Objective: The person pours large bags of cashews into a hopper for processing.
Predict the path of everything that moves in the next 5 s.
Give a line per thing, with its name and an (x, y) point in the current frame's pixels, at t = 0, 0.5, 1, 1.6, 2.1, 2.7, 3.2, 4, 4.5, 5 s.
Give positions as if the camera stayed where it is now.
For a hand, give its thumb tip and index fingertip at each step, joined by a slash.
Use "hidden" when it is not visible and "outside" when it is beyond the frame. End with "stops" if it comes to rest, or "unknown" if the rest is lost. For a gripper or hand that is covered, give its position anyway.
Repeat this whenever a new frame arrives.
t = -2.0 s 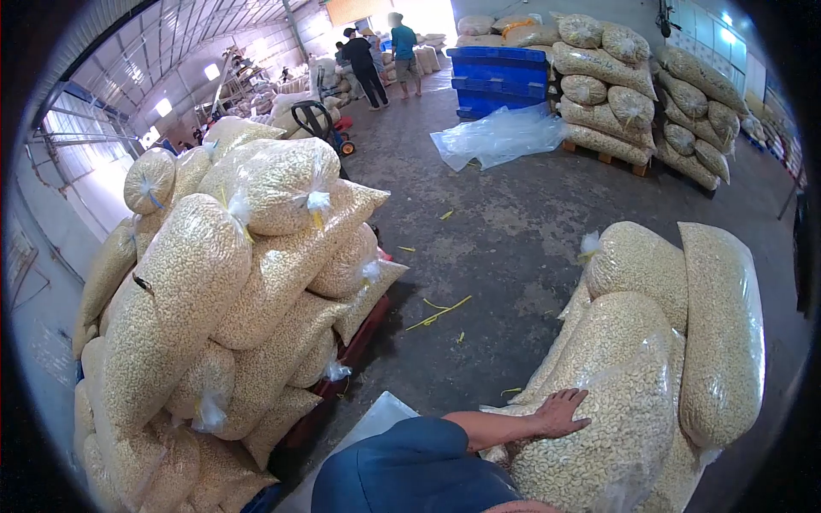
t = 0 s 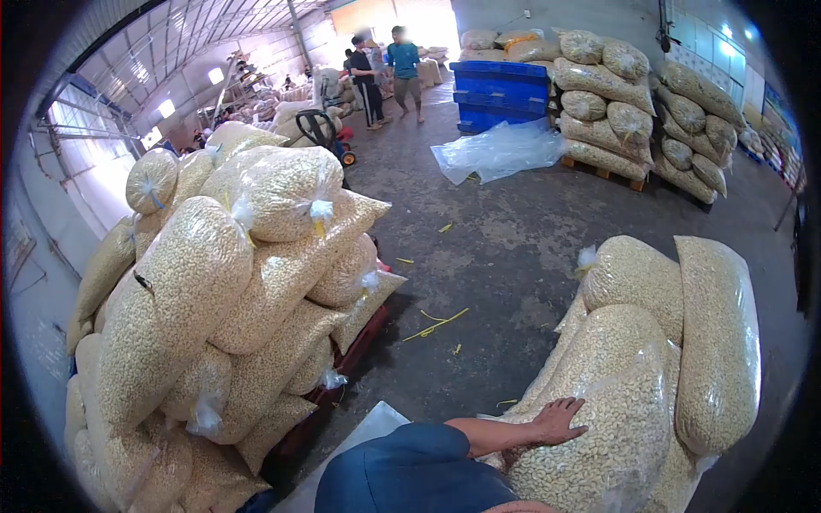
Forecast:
open clear plastic bag of cashews: hidden hidden (591, 444) (592, 448) (593, 448) (593, 449) (589, 467) (593, 497) (589, 494) (602, 507)

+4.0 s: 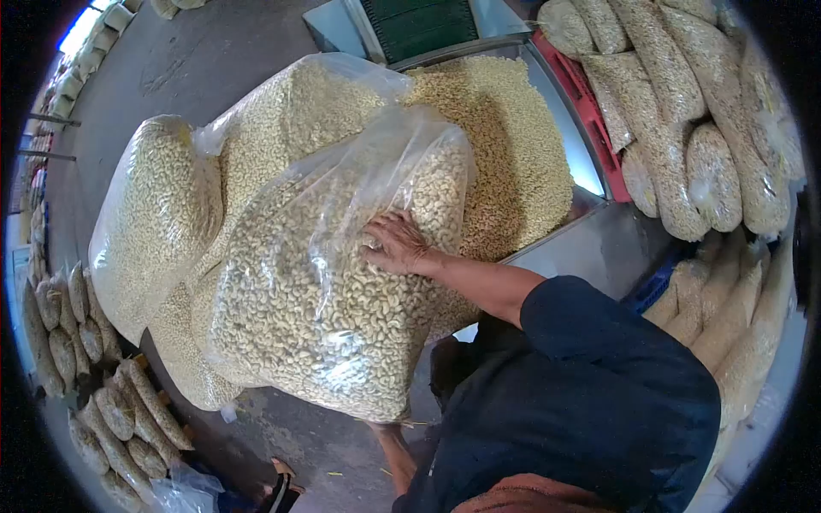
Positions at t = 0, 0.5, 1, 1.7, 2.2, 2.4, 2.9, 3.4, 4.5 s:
open clear plastic bag of cashews: (340, 276) (342, 277) (335, 274) (353, 235) (369, 240) (376, 238) (383, 253) (340, 287) (342, 309)
left hand: (347, 399)/(361, 375) (410, 394)/(414, 375) (343, 321)/(304, 322) (344, 308)/(306, 306) (347, 304)/(310, 307) (349, 305)/(311, 308) (353, 315)/(315, 314) (343, 330)/(307, 326) (343, 341)/(306, 335)
right hand: (367, 253)/(370, 230) (381, 189)/(384, 175) (386, 193)/(396, 171) (366, 159)/(374, 122) (382, 163)/(389, 160) (400, 157)/(404, 158) (447, 205)/(451, 208) (438, 189)/(441, 193) (392, 257)/(389, 228)

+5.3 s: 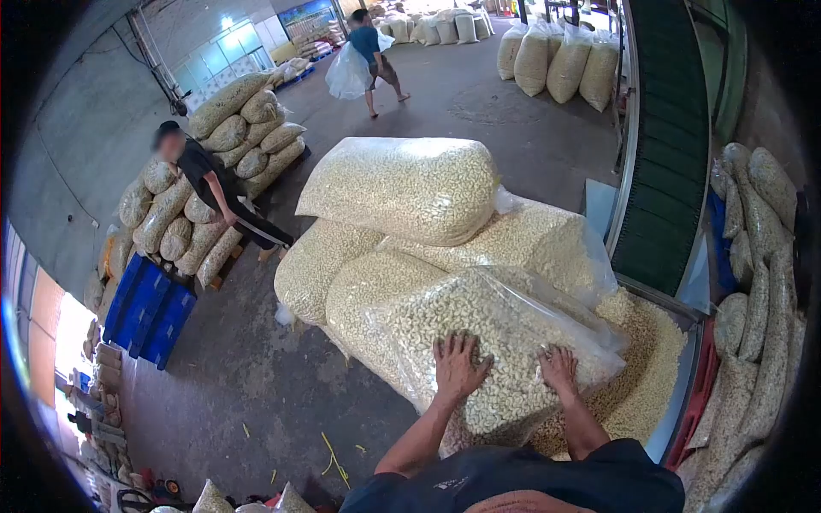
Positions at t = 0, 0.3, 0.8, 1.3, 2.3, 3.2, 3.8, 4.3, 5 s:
open clear plastic bag of cashews: (498, 346) (494, 350) (469, 364) (468, 362) (463, 365) (462, 364) (461, 364) (462, 363) (469, 355)
left hand: (490, 357)/(474, 336) (489, 357)/(473, 336) (480, 368)/(463, 343) stops

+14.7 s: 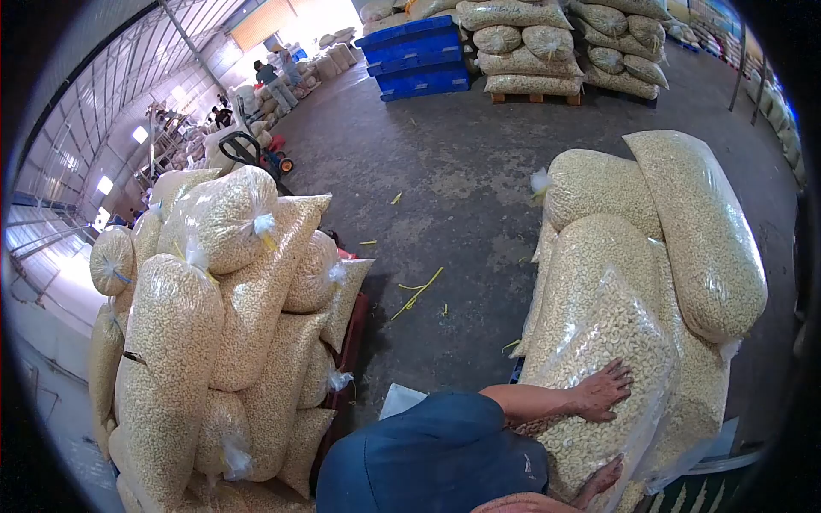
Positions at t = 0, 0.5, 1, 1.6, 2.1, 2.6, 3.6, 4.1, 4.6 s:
open clear plastic bag of cashews: (600, 391) (601, 391) (599, 397) (621, 420) (623, 423) (623, 425) (622, 451) (625, 435) (624, 423)

